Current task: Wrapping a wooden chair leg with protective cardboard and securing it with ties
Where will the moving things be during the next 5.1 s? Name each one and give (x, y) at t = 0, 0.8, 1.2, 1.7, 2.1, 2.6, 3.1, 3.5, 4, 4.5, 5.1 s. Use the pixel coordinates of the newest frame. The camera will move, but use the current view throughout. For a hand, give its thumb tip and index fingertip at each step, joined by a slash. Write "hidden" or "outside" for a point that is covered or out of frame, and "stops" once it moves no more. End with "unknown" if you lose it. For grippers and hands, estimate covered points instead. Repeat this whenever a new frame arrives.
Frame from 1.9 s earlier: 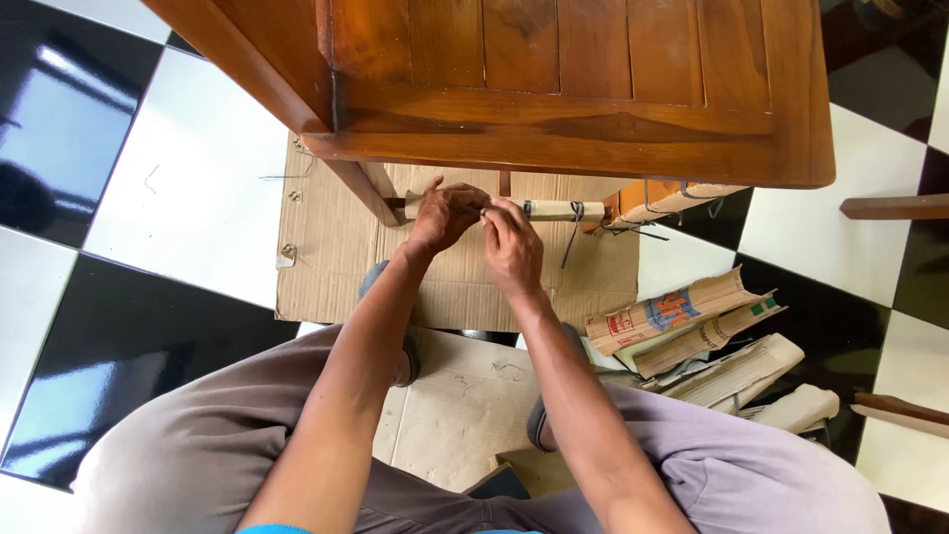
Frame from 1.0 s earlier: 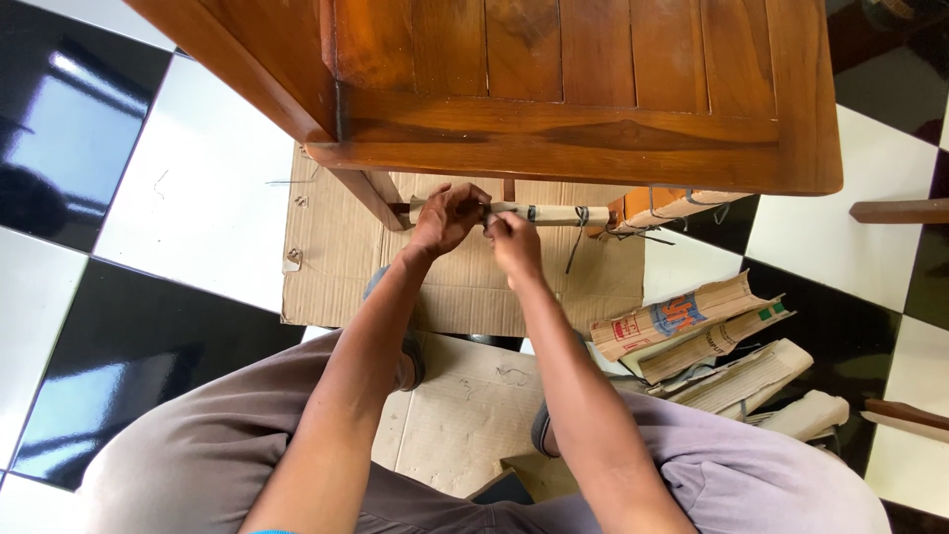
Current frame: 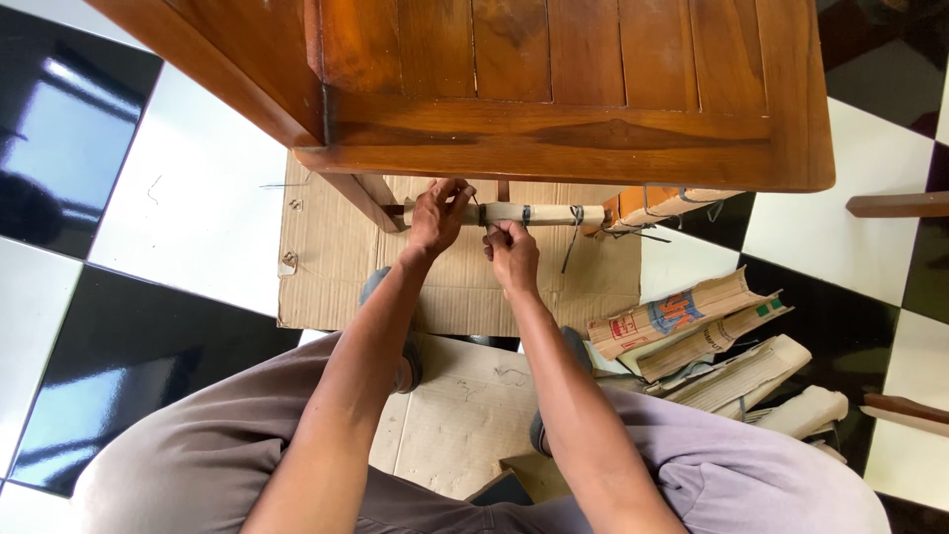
left hand: (468, 191)/(468, 195) (481, 204)/(480, 206) (483, 202)/(482, 205) (484, 223)/(484, 218) (478, 223)/(479, 214) (477, 222)/(477, 215) (472, 220)/(476, 213) (471, 221)/(474, 215) (471, 220)/(471, 214) (475, 219)/(476, 210) (475, 212)/(472, 212)

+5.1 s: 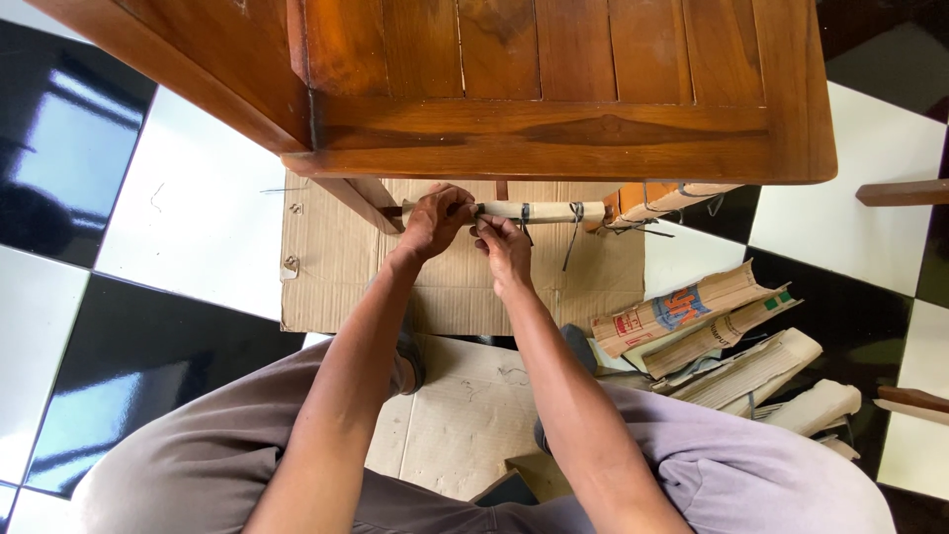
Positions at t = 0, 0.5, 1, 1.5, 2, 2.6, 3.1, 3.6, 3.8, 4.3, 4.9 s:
dark plastic tie: (479, 212) (472, 211) (444, 241) stops
dark plastic tie: hidden hidden hidden hidden hidden hidden hidden (584, 335) (561, 326) (524, 302) (449, 280)
left hand: (474, 210)/(471, 210) (467, 200)/(460, 201) (470, 202)/(466, 199) (437, 209)/(439, 204) (474, 308)/(473, 304) (511, 311)/(512, 310) (540, 342)/(542, 340) (533, 333)/(534, 330) (534, 314)/(531, 323) (513, 297)/(516, 304) (457, 290)/(455, 287)
right hand: (477, 223)/(479, 218) (476, 239)/(474, 236) (475, 262)/(474, 259) (504, 294)/(499, 292) (501, 303)/(498, 300) (517, 316)/(515, 313) (557, 352)/(560, 346) (555, 340)/(564, 326) (537, 334)/(538, 314) (510, 329)/(511, 328) (461, 338)/(469, 324)

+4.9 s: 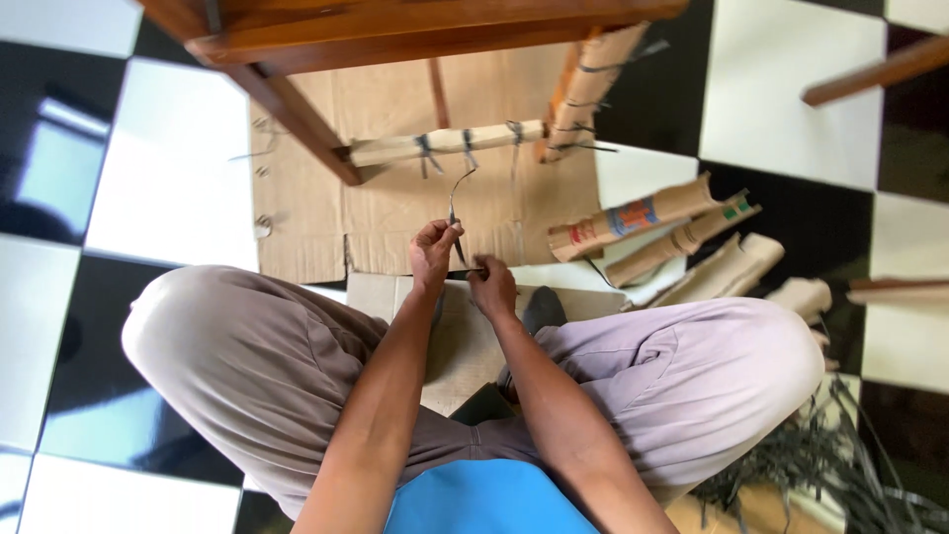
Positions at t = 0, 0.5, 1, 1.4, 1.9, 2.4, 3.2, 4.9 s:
dark plastic tie: (452, 218) (434, 214) (448, 231) (423, 214) (403, 215) (401, 204) (381, 157) (397, 159)
left hand: (461, 224)/(458, 222) (441, 216)/(442, 221) (408, 169)/(410, 176) (392, 160)/(398, 154) (403, 163)/(394, 163) (400, 158)/(399, 159) (370, 154)/(370, 146) (382, 151)/(381, 149)
right hand: (468, 275)/(475, 264) (444, 233)/(435, 237) (456, 246)/(455, 253) (422, 210)/(425, 213) (403, 189)/(402, 184) (395, 184)/(390, 180) (385, 148)/(391, 157) (418, 196)/(413, 199)

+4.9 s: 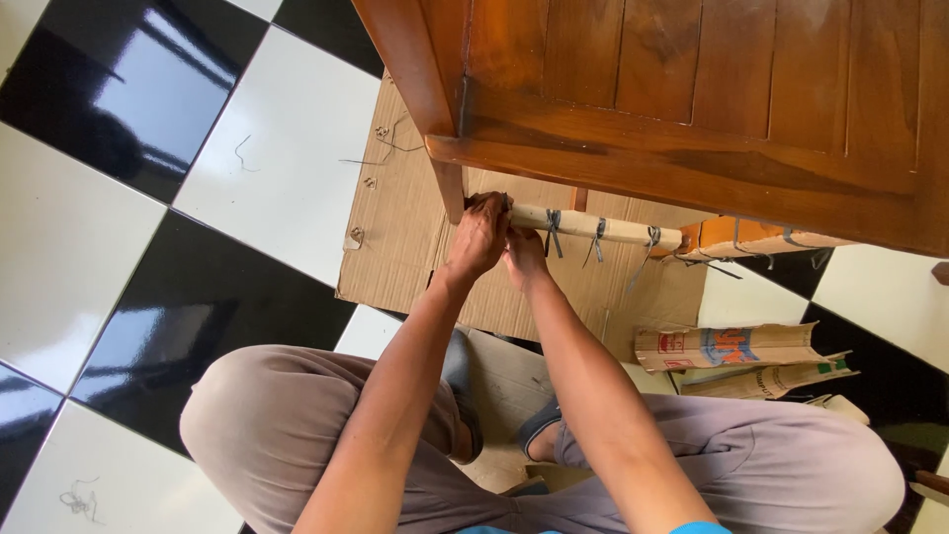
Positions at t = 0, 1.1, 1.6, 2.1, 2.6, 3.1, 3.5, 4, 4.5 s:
left hand: (509, 211)/(506, 207) (487, 217)/(486, 213) (483, 220)/(483, 217) (485, 234)/(483, 223) (488, 207)/(488, 205) (482, 211)/(494, 209) (486, 208)/(492, 208) (489, 205)/(496, 202) (492, 217)/(496, 202)
right hand: (509, 240)/(501, 241) (482, 251)/(474, 252) (489, 204)/(495, 220) (501, 206)/(501, 209) (492, 214)/(491, 208) (494, 212)/(492, 215) (505, 214)/(509, 215) (494, 214)/(496, 214) (500, 212)/(499, 209)

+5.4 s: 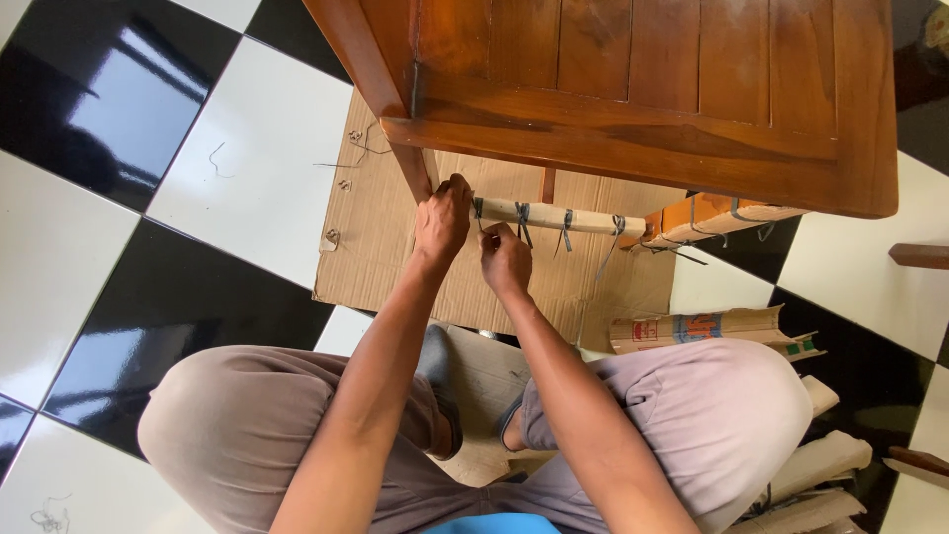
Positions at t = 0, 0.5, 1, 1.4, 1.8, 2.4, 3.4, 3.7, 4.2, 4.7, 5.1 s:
dark plastic tie: (477, 211) (478, 214) (483, 211) (486, 214) (487, 206) (484, 212) (493, 211) (492, 210) (495, 209) stops
left hand: (468, 195)/(463, 201) (472, 195)/(468, 196) (477, 211)/(472, 192) (486, 210)/(486, 204) (488, 216)/(488, 208) (478, 218)/(479, 195) (484, 221)/(479, 187) (485, 219)/(480, 189) (486, 219)/(478, 190) (487, 219)/(487, 216) (487, 217)/(488, 213)
right hand: (483, 238)/(486, 238) (479, 239)/(480, 239) (494, 236)/(485, 223) (488, 236)/(487, 213) (489, 227)/(487, 225) (486, 225)/(489, 226) (497, 216)/(504, 212) (494, 218)/(494, 218) stops

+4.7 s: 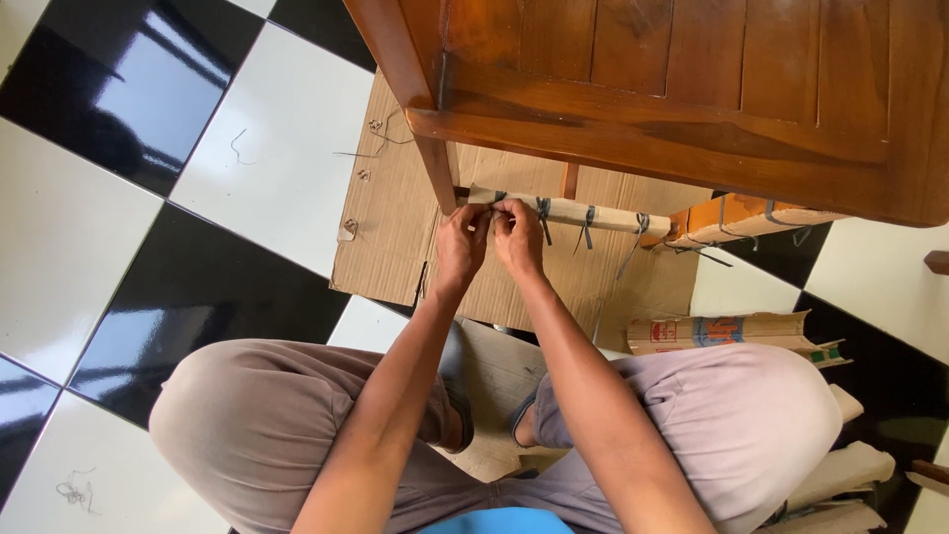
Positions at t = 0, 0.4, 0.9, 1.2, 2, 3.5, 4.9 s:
dark plastic tie: (498, 202) (498, 201) (490, 202) (485, 203) (484, 204) (463, 236) (463, 236)
varnished wooden chair: (649, 92) (649, 92) (649, 92) (649, 92) (649, 92) (649, 92) (539, 36)
left hand: (487, 215)/(487, 212) (487, 214)/(487, 209) (478, 209)/(479, 207) (475, 209)/(476, 207) (473, 203)/(476, 201) (311, 121)/(324, 89) (441, 87)/(390, 31)
right hand: (496, 214)/(496, 209) (496, 213)/(497, 210) (495, 218)/(497, 218) (494, 223)/(495, 223) (484, 230)/(486, 230) (687, 172)/(694, 162) (749, 10)/(724, 30)

